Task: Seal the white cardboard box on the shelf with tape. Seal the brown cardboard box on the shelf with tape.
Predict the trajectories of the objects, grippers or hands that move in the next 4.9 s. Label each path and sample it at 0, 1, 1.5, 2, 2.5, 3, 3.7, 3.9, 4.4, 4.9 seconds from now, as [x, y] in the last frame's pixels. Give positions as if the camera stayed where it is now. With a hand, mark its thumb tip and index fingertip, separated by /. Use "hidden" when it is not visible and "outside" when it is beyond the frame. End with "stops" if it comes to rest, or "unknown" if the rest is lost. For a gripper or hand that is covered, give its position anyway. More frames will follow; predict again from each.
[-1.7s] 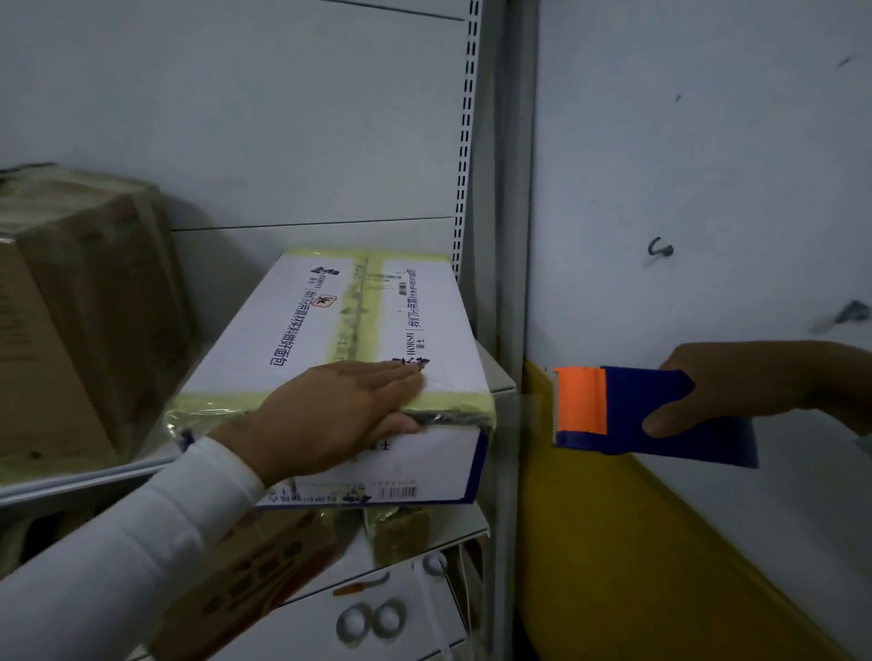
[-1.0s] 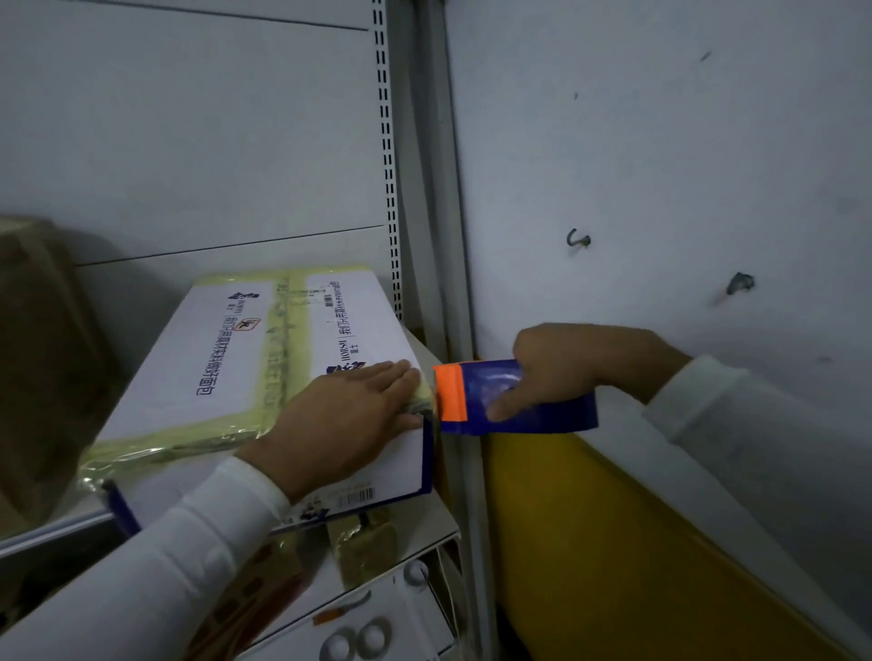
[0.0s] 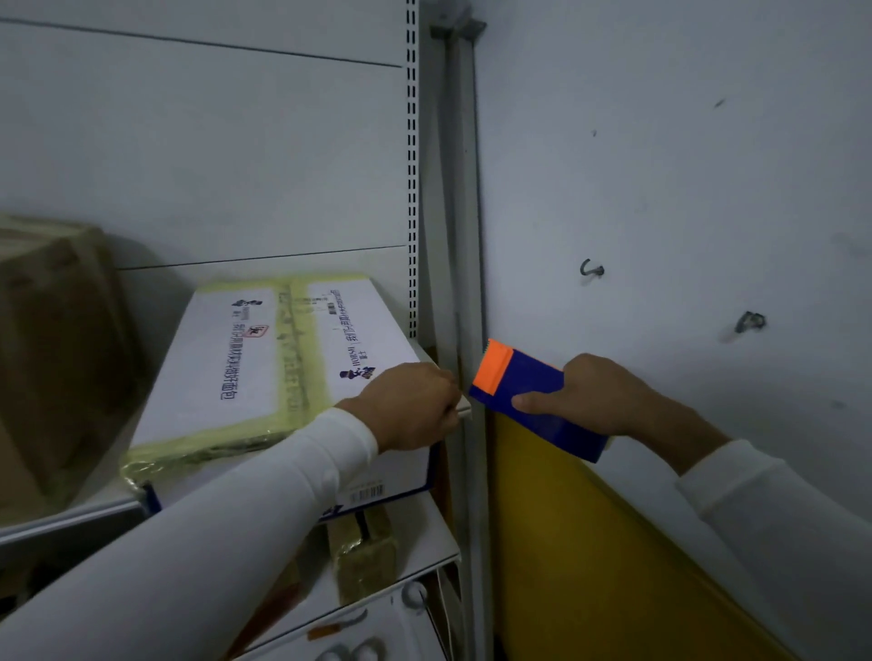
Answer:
blue and orange tape dispenser: [538, 401] [518, 341] [443, 365] [406, 363] [433, 362] [344, 343] [20, 368] [32, 328] [26, 294] [46, 303]
white cardboard box: [283, 388] [332, 417] [321, 398] [329, 398] [334, 368] [340, 376] stops
brown cardboard box: [54, 361] [54, 361] [54, 361] [54, 361] [54, 361] [54, 361] outside outside outside outside
left hand: [462, 406]/[443, 410] [327, 467]/[355, 388] [163, 400]/[215, 359] [264, 448]/[270, 379] [244, 392]/[242, 346] [148, 359]/[134, 308] outside outside outside outside
right hand: [512, 398]/[561, 403] [503, 347]/[522, 356] [434, 371]/[453, 378] [390, 372]/[412, 373] [426, 368]/[434, 369] [330, 347]/[361, 361] outside/[69, 390] outside/[56, 354] outside/[79, 330] outside/[109, 328]

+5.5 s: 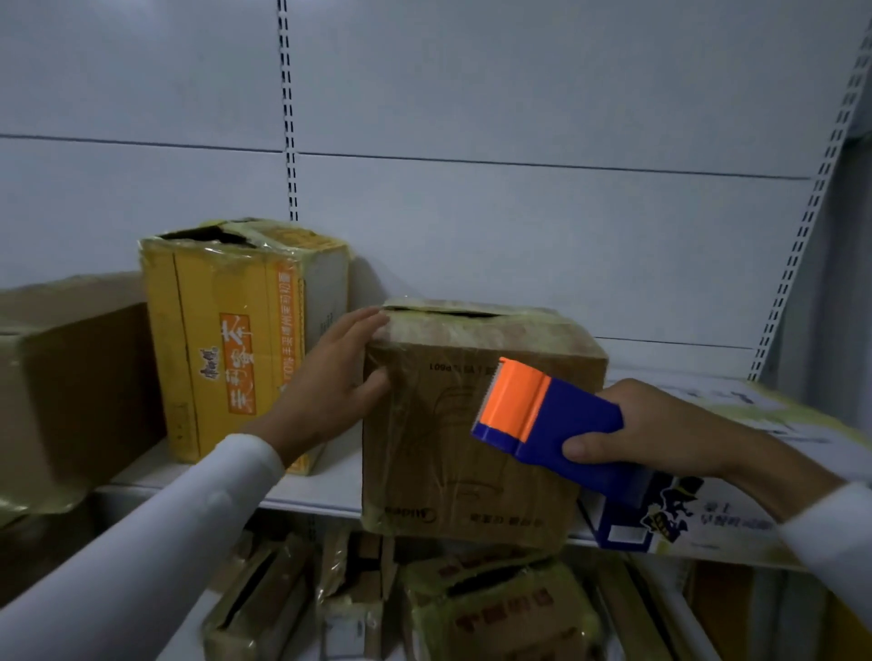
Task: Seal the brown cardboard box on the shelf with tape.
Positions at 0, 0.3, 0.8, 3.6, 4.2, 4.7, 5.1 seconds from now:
blue and orange tape dispenser: [561, 427] [505, 442] [466, 455] [563, 296] [562, 291] [628, 306] [636, 311]
brown cardboard box: [477, 425] [479, 429] [479, 429] [492, 379] [479, 388] [475, 392] [472, 395]
left hand: [388, 367]/[389, 312] [405, 418]/[419, 386] [380, 422]/[385, 441] [380, 310]/[388, 317] [452, 308]/[459, 297] unknown
right hand: [562, 442]/[571, 450] [509, 455]/[518, 460] [459, 478]/[479, 467] [533, 312]/[541, 327] [553, 301]/[577, 308] [630, 307]/[642, 325] [651, 311]/[641, 332]

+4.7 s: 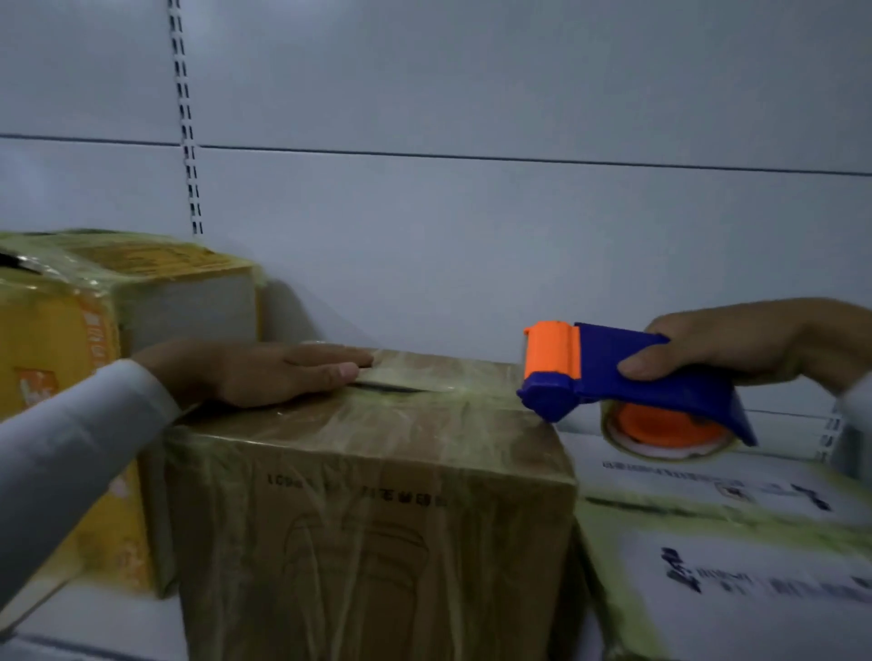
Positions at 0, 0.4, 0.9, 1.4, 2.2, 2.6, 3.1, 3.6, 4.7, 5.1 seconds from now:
blue and orange tape dispenser: [631, 379] [644, 390] [730, 426] [683, 464] [722, 462] [664, 499] [534, 626] [464, 617] [441, 453] [460, 449]
brown cardboard box: [387, 497] [382, 504] [376, 511] [371, 518] [451, 526] [386, 544] [334, 543] [292, 563] stops
right hand: [633, 385]/[656, 411] [672, 400]/[655, 420] [744, 436]/[734, 463] [634, 474]/[691, 466] [727, 473]/[723, 479] [668, 518]/[672, 518] outside/[572, 633] outside/[506, 633] [372, 493]/[493, 488] [397, 481]/[510, 481]

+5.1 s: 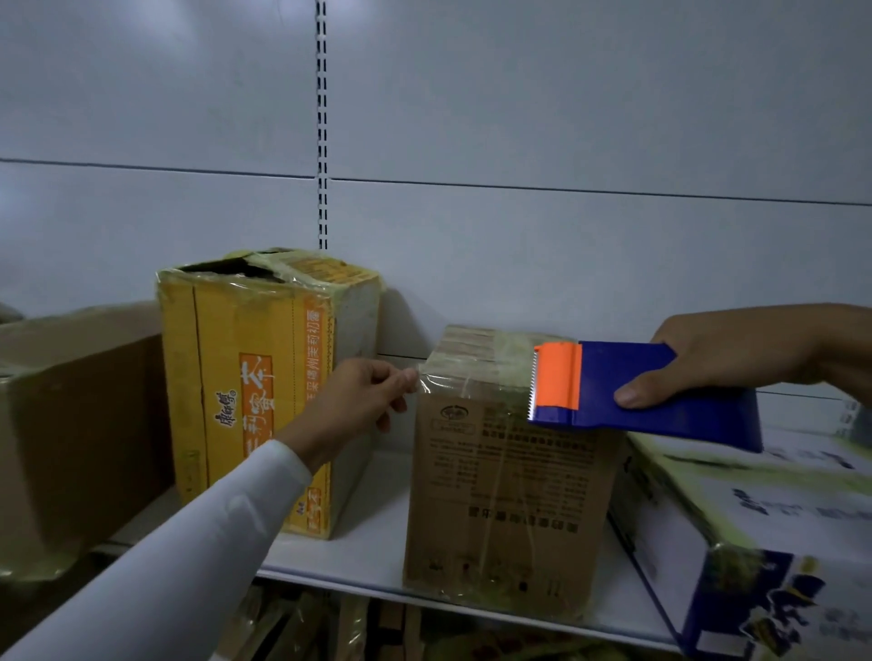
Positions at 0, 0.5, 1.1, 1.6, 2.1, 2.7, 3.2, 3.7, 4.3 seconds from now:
blue and orange tape dispenser: [640, 393] [648, 396] [649, 395] [719, 412] [720, 421] [733, 425] [723, 409] [765, 406] [745, 416]
brown cardboard box: [515, 466] [526, 460] [528, 454] [540, 456] [545, 452] [560, 459] [538, 457] [529, 467] [532, 465]
left hand: [414, 368]/[414, 395] [456, 377]/[454, 366] [499, 396]/[499, 363] [524, 395]/[499, 372] [617, 396]/[603, 366] [648, 405]/[602, 387] [634, 394]/[601, 380] [592, 399]/[585, 375] [566, 395]/[541, 358]
right hand: [621, 405]/[662, 418] [625, 406]/[671, 415] [635, 402]/[660, 417] [714, 423]/[730, 434] [729, 429]/[725, 438] [716, 431]/[742, 439] [690, 414]/[752, 413] [759, 412]/[779, 428] [752, 422]/[745, 431]

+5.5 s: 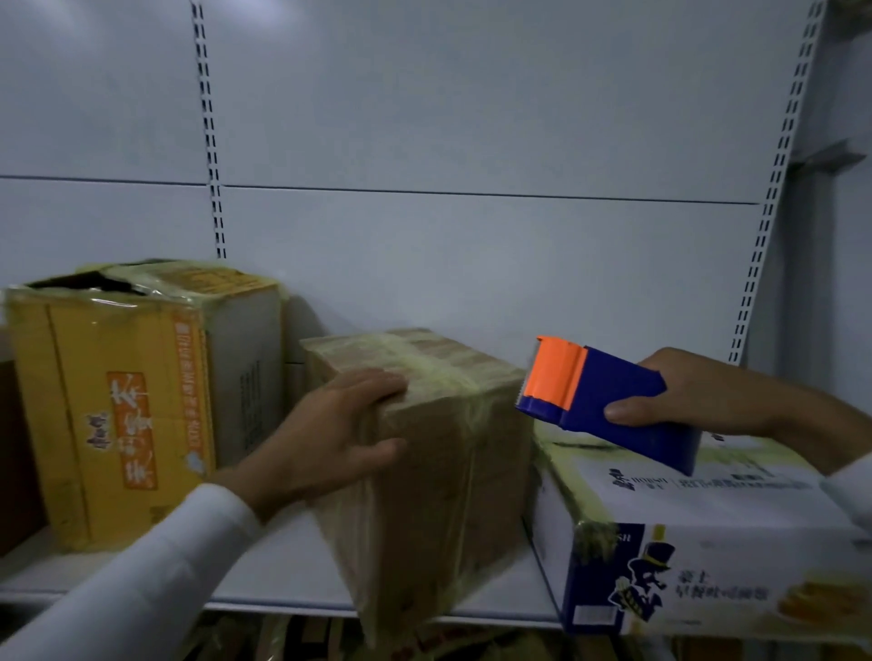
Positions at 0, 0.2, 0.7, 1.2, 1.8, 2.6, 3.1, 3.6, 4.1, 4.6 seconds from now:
blue and orange tape dispenser: [610, 403] [595, 405] [558, 428] [519, 437] [506, 447] [536, 439] [526, 387] [511, 387] [506, 389] [497, 395]
brown cardboard box: [420, 474] [434, 476] [439, 467] [439, 467] [439, 467] [439, 467] [439, 467] [439, 467] [432, 458] [432, 456]
left hand: [407, 441]/[409, 378] [366, 436]/[378, 372] [391, 407]/[394, 350] [425, 414]/[452, 418] [415, 422]/[449, 449] [345, 402]/[355, 432] [334, 377]/[339, 412] [311, 394]/[305, 411] [367, 382]/[366, 372] [394, 383]/[402, 343]
right hand: [615, 414]/[610, 421] [589, 411]/[599, 421] [563, 442]/[571, 442] [527, 452]/[534, 448] [516, 465]/[527, 456] [540, 453]/[543, 450] [508, 395]/[550, 402] [480, 397]/[538, 390] [481, 401]/[537, 398] [463, 402]/[519, 401]

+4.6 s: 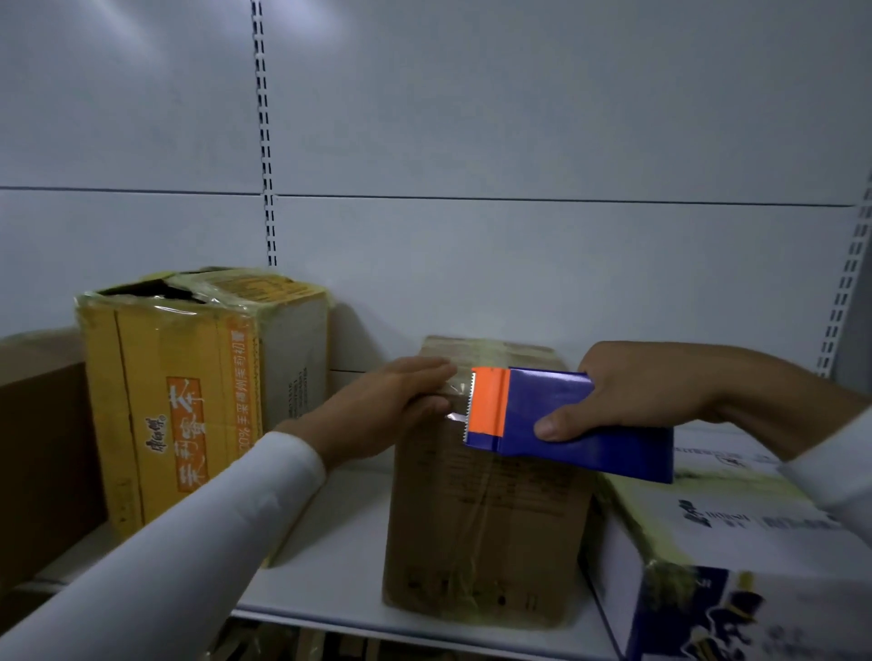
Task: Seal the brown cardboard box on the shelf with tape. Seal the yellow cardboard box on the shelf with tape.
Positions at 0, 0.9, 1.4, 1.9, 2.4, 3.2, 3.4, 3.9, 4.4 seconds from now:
blue and orange tape dispenser: [567, 420] [669, 422] [710, 429] [704, 448] [713, 443] [734, 406] [715, 394] [380, 348] [234, 320]
brown cardboard box: [488, 480] [479, 477] [480, 476] [479, 471] [466, 479] [480, 483] [486, 494] stops
left hand: [448, 399]/[455, 356] [470, 407]/[432, 392] [536, 417]/[535, 384] [624, 438]/[568, 406] [598, 419]/[559, 407] [592, 425]/[534, 392] [573, 426]/[542, 368] [188, 406]/[210, 353] [134, 331]/[145, 280]
right hand: [529, 426]/[590, 426] [657, 433]/[678, 448] [714, 441]/[716, 452] [667, 453]/[734, 456] [670, 450]/[745, 444] [727, 416]/[770, 435] [709, 401]/[747, 425] [345, 366]/[423, 375] [201, 326]/[268, 339]

